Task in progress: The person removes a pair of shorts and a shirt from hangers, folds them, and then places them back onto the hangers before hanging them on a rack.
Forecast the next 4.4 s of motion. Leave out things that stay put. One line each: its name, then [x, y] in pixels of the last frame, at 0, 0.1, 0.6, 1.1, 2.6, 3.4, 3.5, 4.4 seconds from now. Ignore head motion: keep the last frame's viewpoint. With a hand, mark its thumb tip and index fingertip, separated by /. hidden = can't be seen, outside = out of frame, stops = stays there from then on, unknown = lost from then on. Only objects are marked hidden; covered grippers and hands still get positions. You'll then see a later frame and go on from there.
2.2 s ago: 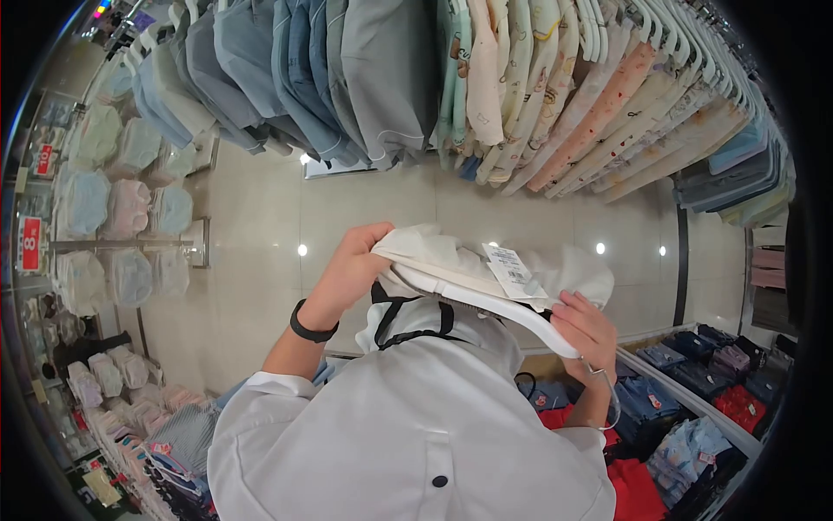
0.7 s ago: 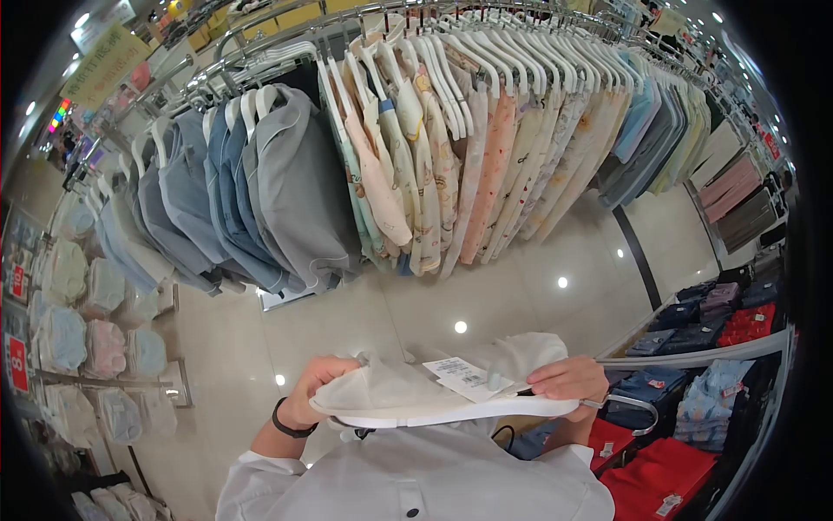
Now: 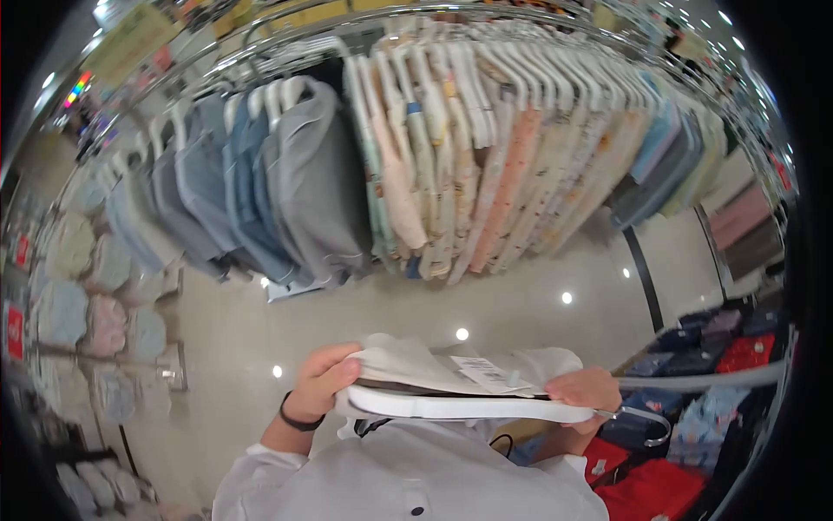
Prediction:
cream shirt with brown shorts: [449, 370] [443, 371] [403, 358] [373, 344] [363, 347] [364, 383] [357, 389] [370, 341]
white plastic hanger: [508, 409] [501, 403] [544, 294] [590, 317] [433, 388] [407, 331] [395, 338] [365, 313]
left hand: [351, 363]/[365, 376] [346, 348]/[374, 350] [366, 332]/[400, 323] [327, 315]/[347, 311] [351, 331]/[343, 321] [371, 328]/[385, 328] [376, 327]/[387, 325] [351, 315]/[346, 312]
right hand: [553, 425]/[559, 405] [559, 418]/[563, 395] [572, 364]/[568, 336] [601, 340]/[589, 316] [436, 395]/[427, 366] [401, 343]/[418, 313] [391, 352]/[402, 318] [423, 313]/[440, 285]

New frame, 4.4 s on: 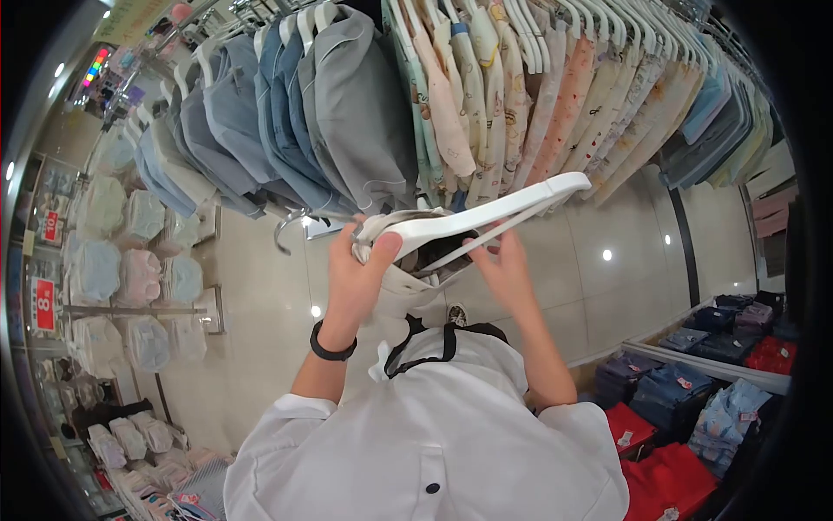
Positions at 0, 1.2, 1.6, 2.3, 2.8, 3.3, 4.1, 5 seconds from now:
cream shirt with brown shorts: [414, 267] [443, 256] [409, 266] [329, 247] [226, 239] [206, 215] [170, 253] [187, 245]
white plastic hanger: [410, 232] [392, 243] [376, 250] [350, 186] [202, 219] [168, 209] [138, 246] [168, 213]
left hand: [394, 233]/[388, 232] [396, 247]/[374, 239] [396, 260]/[369, 233] [254, 298]/[246, 276] [182, 248]/[169, 228] [159, 235]/[156, 227] [160, 267]/[155, 258] [169, 258]/[164, 240]
right hand: [473, 240]/[492, 211] [506, 295]/[513, 291] [505, 264]/[479, 217] [464, 208]/[458, 195] [313, 206]/[315, 198] [287, 175]/[299, 143] [186, 235]/[188, 208] [215, 224]/[222, 203]

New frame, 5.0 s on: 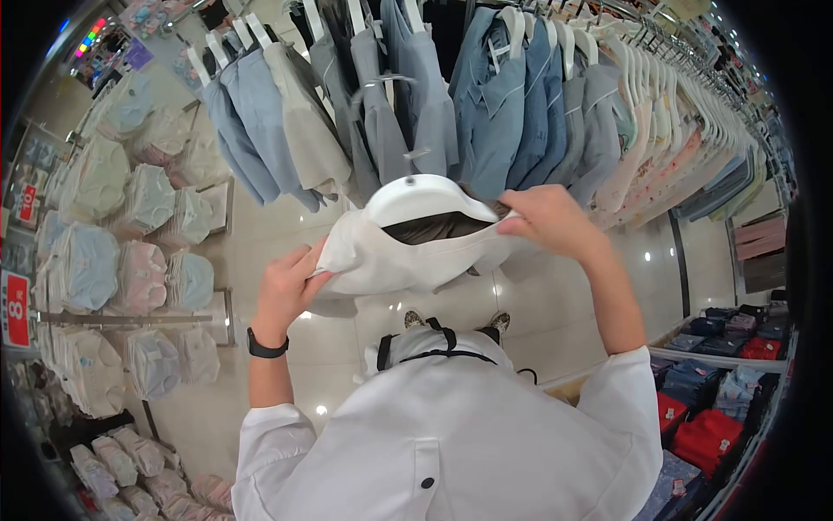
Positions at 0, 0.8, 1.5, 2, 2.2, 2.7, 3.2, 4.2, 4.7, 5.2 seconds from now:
cream shirt with brown shorts: [414, 254] [420, 277] [292, 178] [287, 139] [284, 140] [299, 125] [299, 122] [329, 128] stops
white plastic hanger: [416, 197] [444, 236] [287, 53] [282, 37] [284, 42] [298, 31] stops
gray pajama set with white piping: [342, 117] [342, 117] [342, 117] [342, 117] [342, 117] [333, 106] [344, 118] [470, 282] [445, 298] [442, 297]
white plastic hanger: [314, 20] [314, 20] [314, 20] [314, 20] [314, 20] [318, 18] outside [439, 214] [400, 268] [398, 279]
left hand: [332, 271]/[331, 239] [330, 204]/[326, 163] [304, 114]/[296, 89] [269, 120]/[302, 110] [263, 135]/[289, 122] [301, 129]/[304, 135] [299, 127]/[299, 133] [379, 230]/[377, 199] [349, 261]/[346, 234] [351, 262]/[344, 245]
right hand: [501, 232]/[507, 205] [539, 341]/[527, 307] [275, 140]/[282, 123] [253, 72]/[260, 69] [259, 87]/[275, 84] [327, 80]/[344, 54] [364, 61]/[363, 54] [557, 316]/[545, 283] [538, 336]/[523, 307] [529, 332]/[510, 305]

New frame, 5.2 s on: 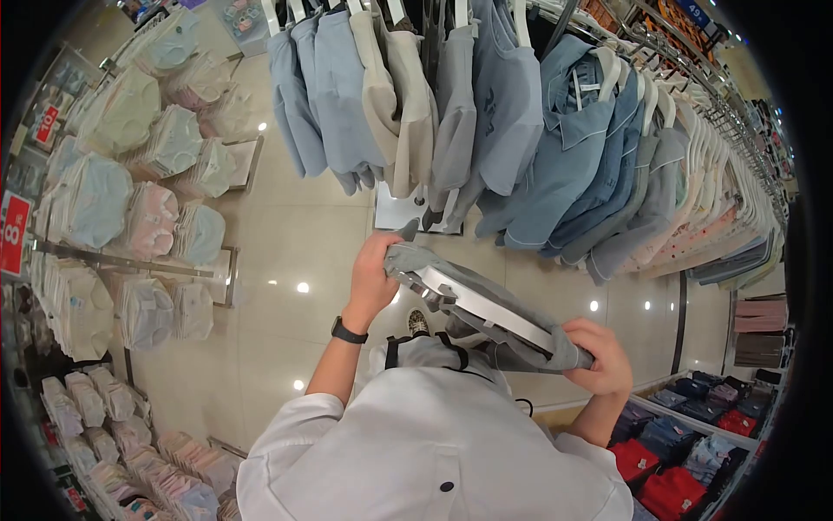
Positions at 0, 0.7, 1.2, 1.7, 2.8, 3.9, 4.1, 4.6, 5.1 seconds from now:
gray pajama set with white piping: [484, 317] [495, 320] [489, 294] [477, 287] [457, 283] [460, 242] [448, 255] [447, 278] [484, 293]
white plastic hanger: [462, 297] [506, 278] [519, 262] [547, 264] [573, 317] [650, 272] [643, 308] [609, 330] [553, 276]
left hand: [401, 262]/[398, 243] [406, 306]/[399, 291] [409, 298]/[405, 270] [411, 291]/[415, 270] [391, 210]/[408, 203] [464, 202]/[445, 202] [464, 218]/[452, 217] [462, 245]/[449, 241] [500, 261]/[508, 244]
right hand: [568, 371]/[559, 343] [589, 326]/[594, 302] [596, 299]/[602, 272] [547, 297]/[571, 257] [592, 356]/[604, 318] [668, 288]/[672, 277] [652, 318]/[662, 309] [593, 334]/[610, 319] [510, 281]/[538, 246]

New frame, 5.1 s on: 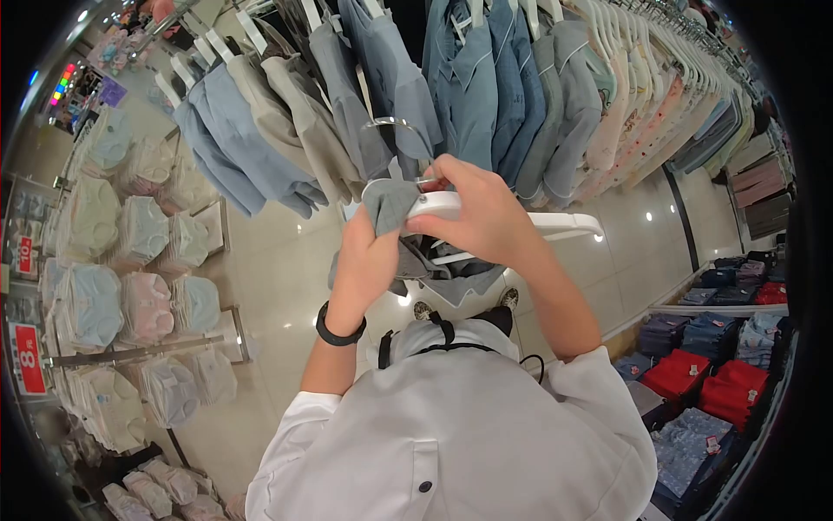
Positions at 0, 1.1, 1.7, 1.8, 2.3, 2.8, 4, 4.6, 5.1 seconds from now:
gray pajama set with white piping: [416, 254] [367, 242] [371, 237] [371, 242] [384, 253] [415, 226] [403, 262] [394, 257] [420, 242]
white plastic hanger: [440, 204] [390, 202] [363, 189] [368, 192] [345, 240] [364, 241] [352, 246] [397, 230] [411, 231]
left hand: [398, 215]/[404, 196] [388, 202]/[372, 191] [351, 197]/[338, 191] [357, 201]/[338, 188] [320, 259]/[308, 239] [364, 251]/[355, 232] [331, 242]/[324, 229] [379, 267]/[355, 218] [367, 278]/[343, 227]
right hand: [412, 229]/[431, 185] [409, 228]/[419, 205] [428, 215]/[455, 180] [409, 217]/[428, 184] [479, 173]/[478, 154] [510, 153]/[521, 141] [519, 227]/[499, 215] [457, 250]/[467, 225] [475, 235]/[485, 210]

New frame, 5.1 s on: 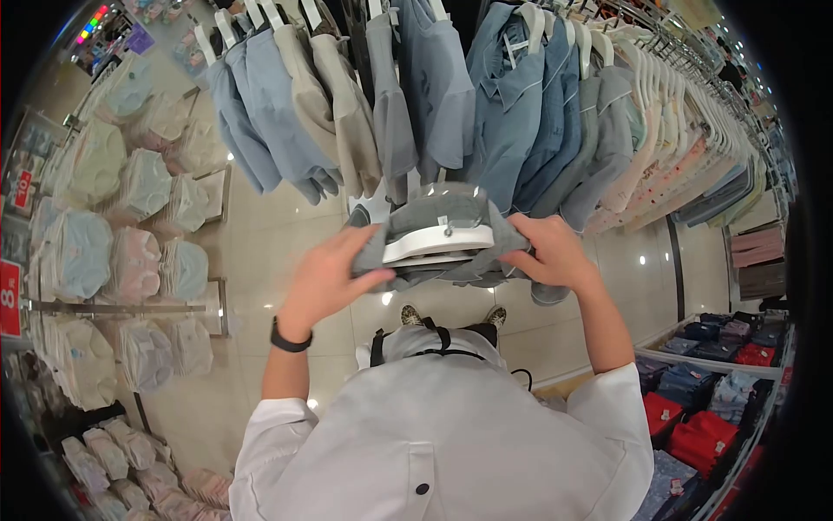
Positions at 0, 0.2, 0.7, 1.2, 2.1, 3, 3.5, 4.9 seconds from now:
cream shirt with brown shorts: [350, 120] [350, 120] [350, 120] [332, 71] [327, 112] stops
gray pajama set with white piping: [449, 254] [440, 254] [470, 296] [438, 249] [514, 283] [586, 320] [679, 305] [616, 139]
white plastic hanger: [442, 241] [424, 232] [475, 231] [414, 146] [561, 222] [656, 308] [713, 251] [623, 53]
left hand: [390, 280]/[375, 224] [363, 251]/[362, 228] [413, 235]/[414, 214] [361, 93]/[352, 78] [306, 121]/[306, 95] [441, 226]/[431, 230] [626, 157]/[629, 135] [576, 172]/[581, 157]
right hand: [502, 256]/[515, 234] [520, 262]/[524, 222] [546, 353]/[525, 299] [490, 353]/[464, 271] [581, 391]/[569, 324] [632, 436]/[638, 384] [696, 375]/[695, 330] [617, 111]/[611, 100]

